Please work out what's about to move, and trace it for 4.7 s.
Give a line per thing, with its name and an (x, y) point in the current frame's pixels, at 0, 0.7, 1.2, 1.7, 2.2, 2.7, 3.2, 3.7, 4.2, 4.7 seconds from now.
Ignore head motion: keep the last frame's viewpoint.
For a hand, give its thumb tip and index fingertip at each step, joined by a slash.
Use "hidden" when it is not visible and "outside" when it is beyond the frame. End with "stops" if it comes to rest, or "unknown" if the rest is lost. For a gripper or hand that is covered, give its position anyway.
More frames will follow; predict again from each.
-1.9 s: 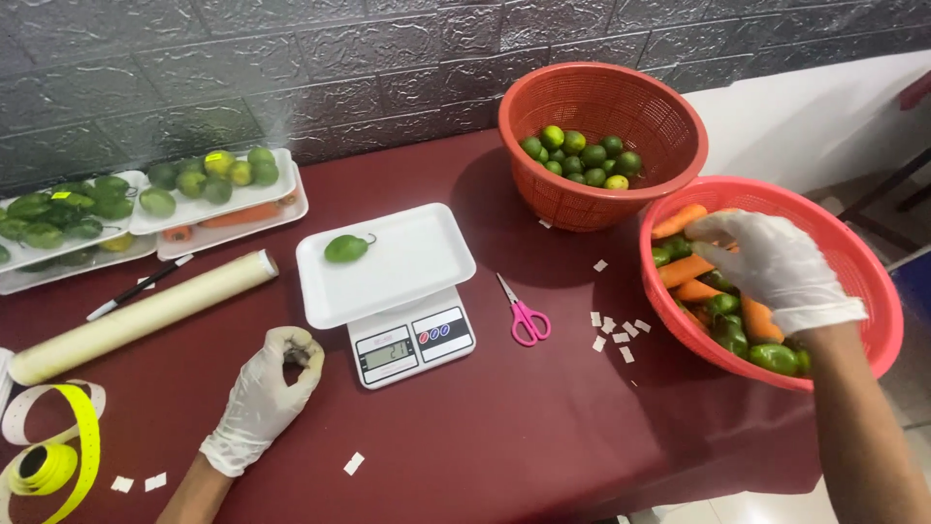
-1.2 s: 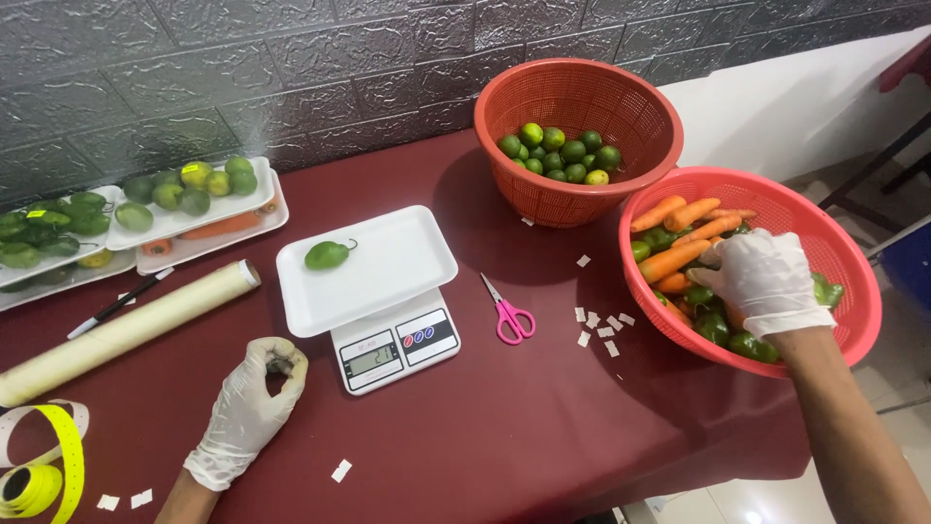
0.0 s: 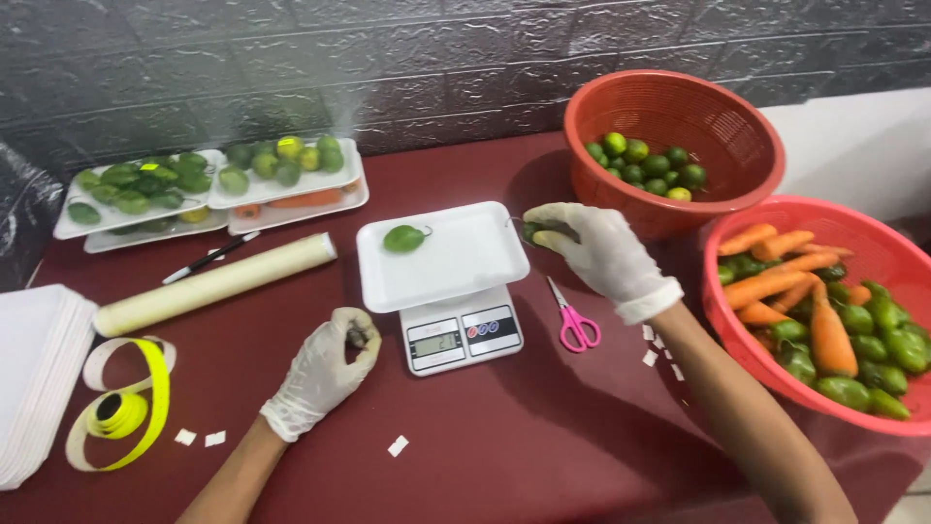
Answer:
small green pepper: (540, 230) (447, 226) (440, 235) stops
small green pepper: hidden hidden hidden hidden hidden hidden hidden (895, 277) (564, 239) (472, 215)
left hand: (376, 348)/(369, 329) (373, 351)/(368, 333) (374, 351)/(369, 333) (375, 353)/(370, 335) (368, 348)/(362, 328) (364, 343)/(359, 328) (365, 337)/(358, 310) (368, 342)/(365, 299) stops
right hand: (532, 238)/(525, 215) (449, 234)/(441, 212) (455, 236)/(443, 223) (448, 245)/(439, 223) (510, 252)/(508, 226) (741, 252)/(736, 239) (873, 287)/(881, 293) (881, 288)/(875, 268) (556, 251)/(550, 223) (467, 225)/(460, 205)

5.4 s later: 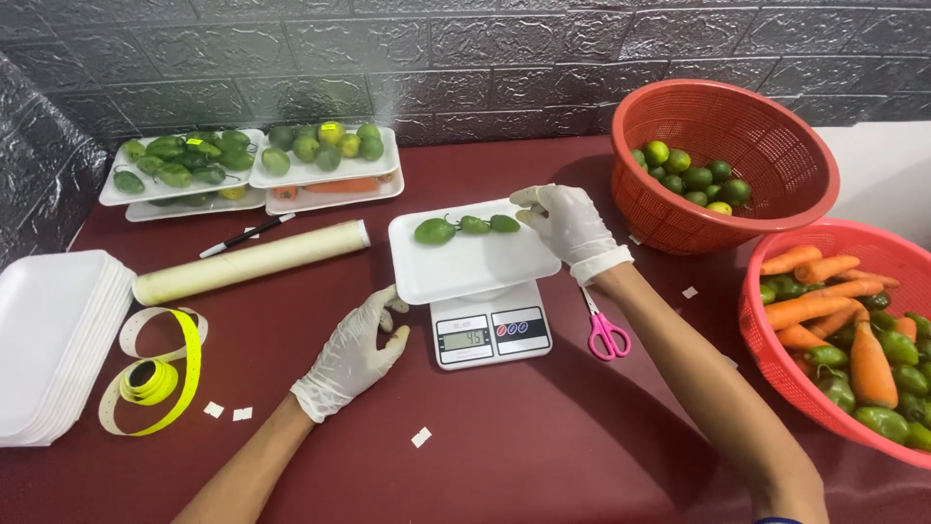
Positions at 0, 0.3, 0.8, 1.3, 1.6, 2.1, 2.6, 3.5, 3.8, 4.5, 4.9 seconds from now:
plump dark green pepper: (835, 392) (835, 392) (837, 388) (838, 385) (839, 383) (724, 286) (527, 246) (508, 239) stops
right hand: (518, 218)/(515, 199) (573, 257)/(566, 236) (791, 331)/(774, 311) (827, 398)/(820, 363) (846, 404)/(831, 353) (729, 304)/(742, 259) (533, 264)/(523, 231) (520, 254)/(497, 236) (554, 263)/(532, 243) (834, 373)/(813, 349) (894, 417)/(870, 397)

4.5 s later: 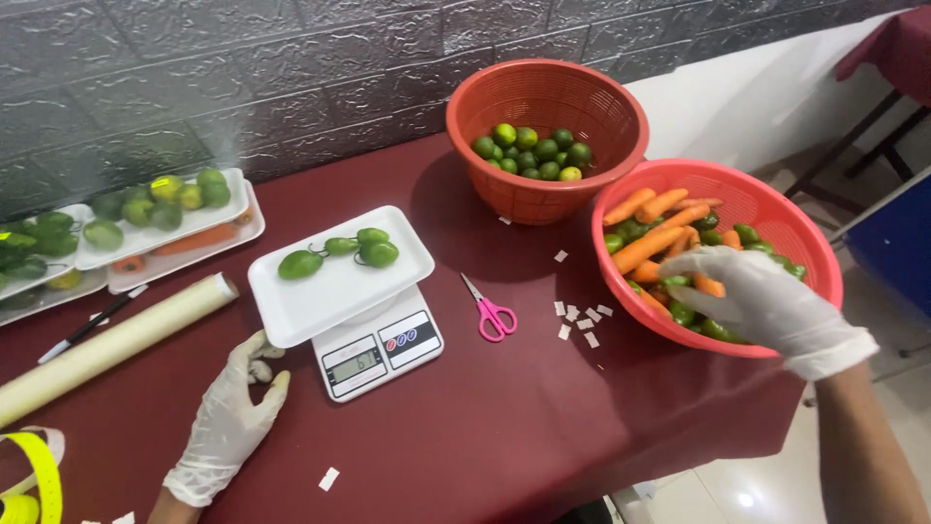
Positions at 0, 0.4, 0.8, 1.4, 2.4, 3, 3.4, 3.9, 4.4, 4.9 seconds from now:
large green pepper: (717, 330) (727, 328) (726, 318) (503, 254) (334, 274) (339, 267) stops
green pepper with curved stem: hidden hidden hidden hidden hidden hidden hidden hidden (697, 218) (426, 238)
right hand: (677, 299)/(659, 282) (726, 323)/(709, 310) (728, 325)/(719, 308) (503, 265)/(485, 244) (332, 276)/(324, 260) (394, 248)/(388, 233) (625, 189)/(620, 176) (722, 259)/(729, 242) (698, 235)/(691, 213) (423, 251)/(409, 223)

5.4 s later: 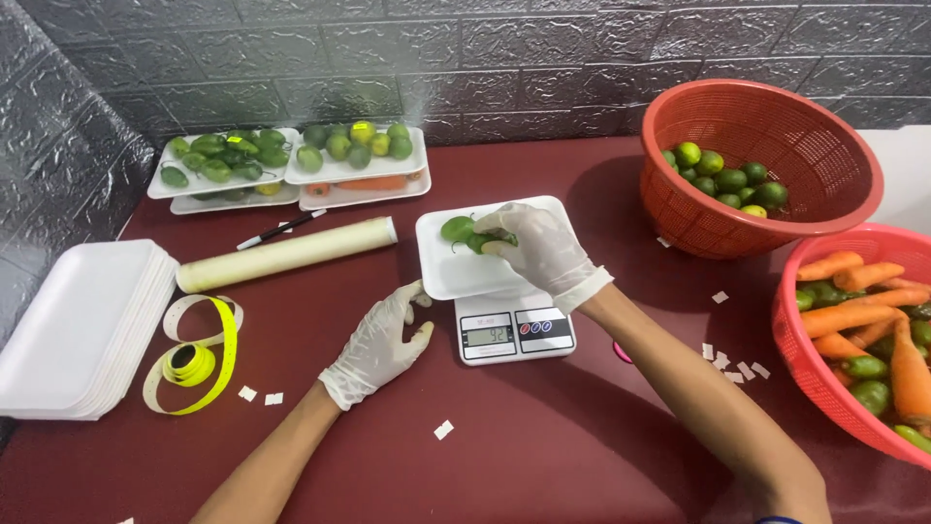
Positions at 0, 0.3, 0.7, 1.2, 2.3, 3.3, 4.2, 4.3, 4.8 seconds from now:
green pepper with curved stem: (486, 242) (465, 244) stops
large green pepper: hidden hidden hidden outside outside (636, 249) (461, 264) stops
right hand: (481, 253)/(475, 227) (469, 255)/(460, 228) (460, 255)/(457, 232) (589, 263)/(591, 243) outside (638, 277)/(622, 226) (477, 279)/(446, 257) (479, 280)/(448, 256) (582, 273)/(571, 239)

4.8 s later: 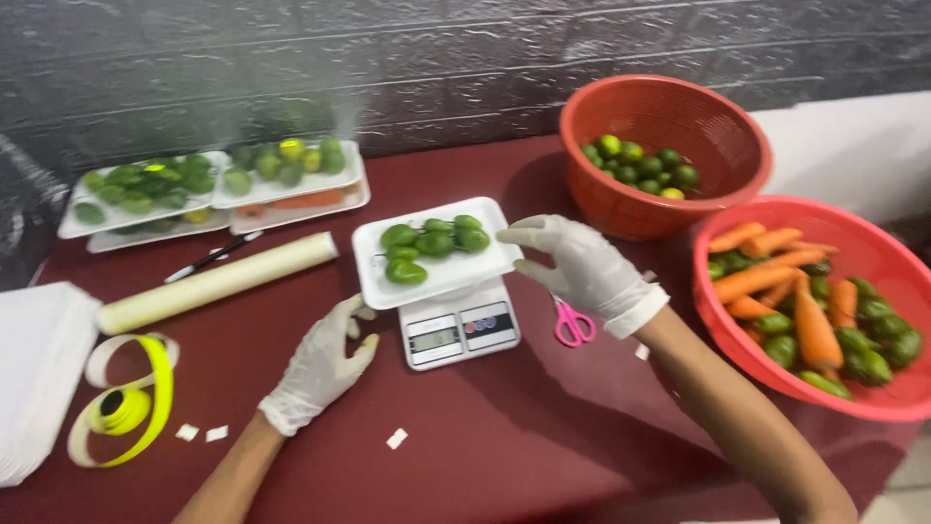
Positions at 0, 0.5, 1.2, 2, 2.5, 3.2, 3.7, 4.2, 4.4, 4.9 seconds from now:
small green pepper: (772, 323) (772, 323) (777, 314) (502, 257) (442, 265) stops
right hand: (515, 270)/(502, 239) (762, 286)/(747, 262) (770, 324)/(768, 305) (498, 274)/(491, 245) (442, 279)/(434, 257) (578, 240)/(573, 217) (753, 253)/(749, 237) (716, 275)/(725, 281) (709, 277)/(726, 284) (730, 254)/(724, 239)

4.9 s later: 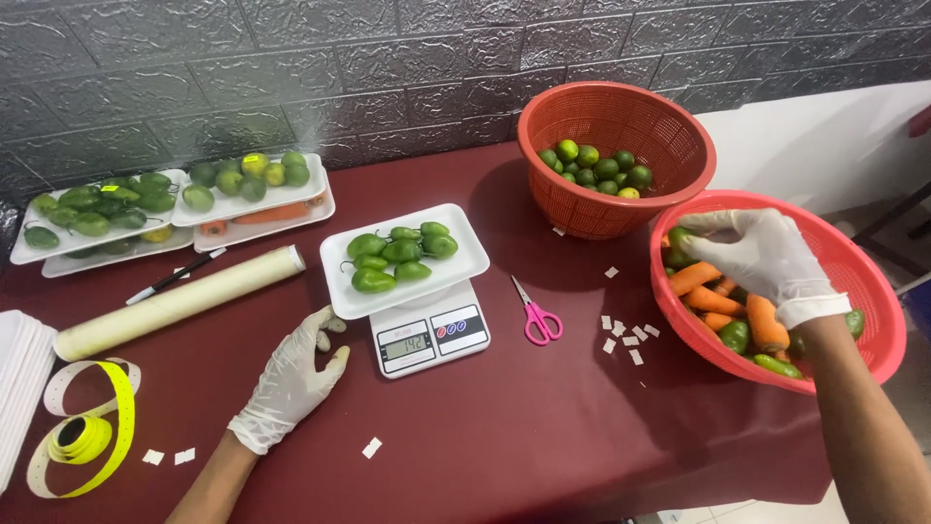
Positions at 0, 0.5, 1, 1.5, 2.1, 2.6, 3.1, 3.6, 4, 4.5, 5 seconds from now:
green pepper with thin stem: (681, 240) (508, 239) (444, 261) stops
small green pepper: hidden hidden hidden hidden hidden hidden hidden (797, 316) (723, 242) (500, 220) (451, 217)
right hand: (678, 243)/(672, 230) (501, 258)/(501, 227) (437, 276)/(442, 246) (449, 261)/(448, 239) (470, 246)/(466, 228) (505, 247)/(502, 229) (696, 246)/(695, 235) (796, 329)/(785, 307) (710, 249)/(709, 241) (496, 222)/(495, 206) (446, 219)/(444, 209)

